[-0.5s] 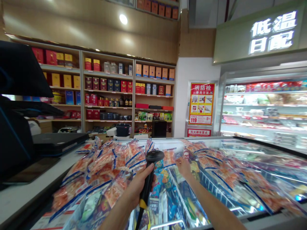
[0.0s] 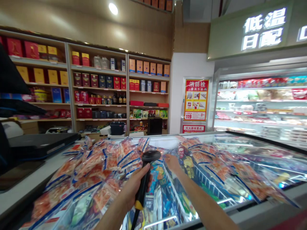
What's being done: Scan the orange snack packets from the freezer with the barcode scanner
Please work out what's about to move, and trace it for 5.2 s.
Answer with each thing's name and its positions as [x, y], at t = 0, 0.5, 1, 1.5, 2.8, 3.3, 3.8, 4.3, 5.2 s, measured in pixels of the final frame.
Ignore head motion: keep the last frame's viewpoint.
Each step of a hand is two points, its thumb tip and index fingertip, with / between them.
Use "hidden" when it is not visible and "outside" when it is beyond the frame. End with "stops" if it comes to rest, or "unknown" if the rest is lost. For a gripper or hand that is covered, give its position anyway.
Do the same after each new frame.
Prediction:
black and yellow barcode scanner: [146, 175] [158, 175] [152, 176] [140, 185] [129, 188] [161, 186] [157, 183] [150, 186] [155, 183]
orange snack packet: [159, 154] [152, 154] hidden hidden hidden hidden hidden hidden hidden
orange snack packet: hidden hidden [187, 159] hidden [148, 173] [144, 169] stops
orange snack packet: hidden hidden hidden hidden hidden hidden [212, 170] [200, 168] [179, 164]
left hand: [149, 165]/[151, 171] [163, 165]/[163, 173] [156, 166]/[157, 174] [145, 173]/[146, 181] [135, 176]/[136, 185] [166, 176]/[166, 185] [162, 173]/[164, 181] [155, 175]/[156, 183] [160, 172]/[161, 179]

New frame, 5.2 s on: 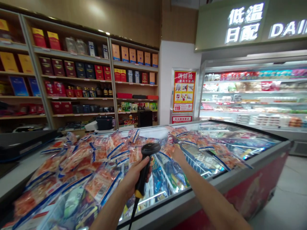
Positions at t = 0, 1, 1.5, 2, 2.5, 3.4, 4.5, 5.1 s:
black and yellow barcode scanner: [145, 167] [127, 170] [143, 164] [157, 157] [154, 159] [129, 164] [171, 158] [172, 158]
orange snack packet: [168, 149] [150, 151] [153, 148] [155, 144] stops
orange snack packet: hidden hidden hidden [191, 138] [179, 142] [156, 136] [153, 136] [153, 136]
left hand: [150, 157]/[151, 163] [130, 161]/[134, 166] [146, 155]/[148, 159] [160, 148]/[162, 153] [156, 150]/[158, 155] [133, 154]/[135, 160] [173, 149]/[175, 154] [175, 148]/[176, 154]
right hand: [170, 150]/[174, 145] [156, 149]/[154, 143] [177, 143]/[177, 139] [193, 145]/[192, 141] [186, 151]/[182, 149] [165, 143]/[161, 141] unknown

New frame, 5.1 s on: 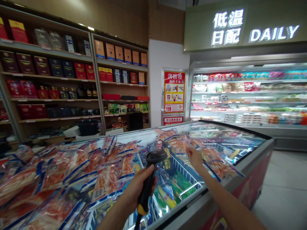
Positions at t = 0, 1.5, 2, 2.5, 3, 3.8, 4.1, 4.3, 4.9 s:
black and yellow barcode scanner: [150, 178] outside [105, 191] [117, 176] [125, 165] [62, 229] outside outside outside
orange snack packet: [182, 147] [105, 153] [106, 156] [106, 156] [106, 156] [106, 156] hidden hidden hidden
orange snack packet: hidden hidden hidden [164, 137] [164, 147] [155, 150] [140, 145] [134, 145] [108, 146]
left hand: [153, 164]/[156, 172] [26, 211]/[42, 214] [112, 177]/[116, 185] unknown
right hand: [188, 151]/[187, 150] [113, 158]/[110, 158] [161, 150]/[159, 147] [166, 133]/[169, 130] [166, 148]/[170, 150] [162, 149]/[161, 150] [147, 145]/[147, 145] [142, 145]/[142, 145] [117, 144]/[117, 143]

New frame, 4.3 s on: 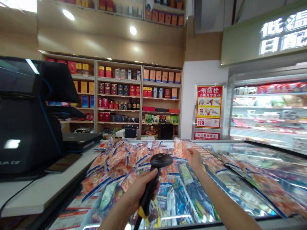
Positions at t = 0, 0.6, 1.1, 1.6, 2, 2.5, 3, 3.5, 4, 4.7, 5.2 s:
black and yellow barcode scanner: [153, 180] [136, 172] [159, 175] [182, 178] [181, 178] [174, 180] [169, 178] [171, 176] [193, 174] [191, 175] [175, 179]
orange snack packet: [181, 149] [162, 146] [156, 145] [156, 145] [156, 145] hidden hidden hidden hidden hidden hidden
orange snack packet: hidden [214, 164] [214, 164] [217, 163] [217, 160] [200, 156] [191, 165] [184, 157] hidden hidden hidden
orange snack packet: hidden hidden hidden hidden hidden hidden hidden hidden [231, 158] [217, 163] [206, 157]
left hand: [157, 169]/[159, 177] [140, 161]/[143, 168] [162, 166]/[164, 173] [186, 168]/[187, 175] [184, 168]/[187, 174] [177, 168]/[181, 175] [172, 167]/[176, 172] [174, 165]/[178, 171] [195, 165]/[197, 172] [193, 165]/[195, 172] [178, 167]/[182, 173]
right hand: [187, 150]/[186, 151] [168, 145]/[167, 145] [191, 153]/[189, 151] [226, 170]/[223, 169] [216, 167]/[215, 168] [207, 169]/[204, 168] [200, 175]/[197, 176] [189, 167]/[186, 167] [227, 165]/[225, 162] [216, 171]/[215, 170] [213, 164]/[211, 165]

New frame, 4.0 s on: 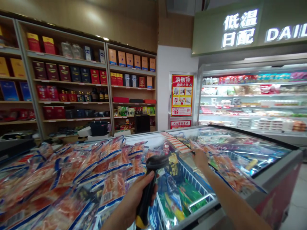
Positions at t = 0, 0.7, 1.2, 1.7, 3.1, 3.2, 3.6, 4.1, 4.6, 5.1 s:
black and yellow barcode scanner: [150, 185] [148, 187] [116, 209] [113, 217] [160, 202] [156, 201] [146, 207] [116, 214] [103, 212] [136, 198]
orange snack packet: [197, 148] [182, 159] [171, 153] [157, 156] [150, 161] [150, 161] [150, 161] hidden hidden hidden
orange snack packet: hidden hidden hidden hidden [214, 174] [215, 176] [194, 168] [165, 158] [151, 163] hidden
left hand: [153, 171]/[156, 179] [151, 172]/[155, 180] [122, 187]/[132, 190] [120, 193]/[130, 197] [165, 186]/[170, 192] [162, 186]/[166, 192] [151, 190]/[157, 199] [121, 196]/[130, 202] [110, 192]/[120, 196] [140, 183]/[147, 187]
right hand: [193, 154]/[192, 151] [183, 163]/[182, 162] [180, 156]/[179, 158] [168, 159]/[166, 158] [213, 171]/[213, 165] [217, 170]/[221, 165] [199, 168]/[201, 161] [170, 158]/[172, 149] [151, 163]/[153, 155] [173, 158]/[175, 151]

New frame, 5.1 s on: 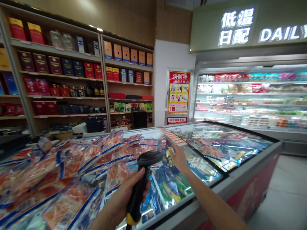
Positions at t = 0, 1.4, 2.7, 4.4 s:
black and yellow barcode scanner: [141, 181] [141, 184] [118, 195] [103, 222]
orange snack packet: hidden [182, 162] [148, 158] hidden
left hand: [144, 169]/[150, 173] [144, 172]/[151, 176] [119, 181]/[130, 180] [109, 202]/[121, 207]
right hand: [172, 151]/[173, 144] [185, 155]/[190, 161] [148, 155]/[147, 158] [184, 160]/[189, 165]

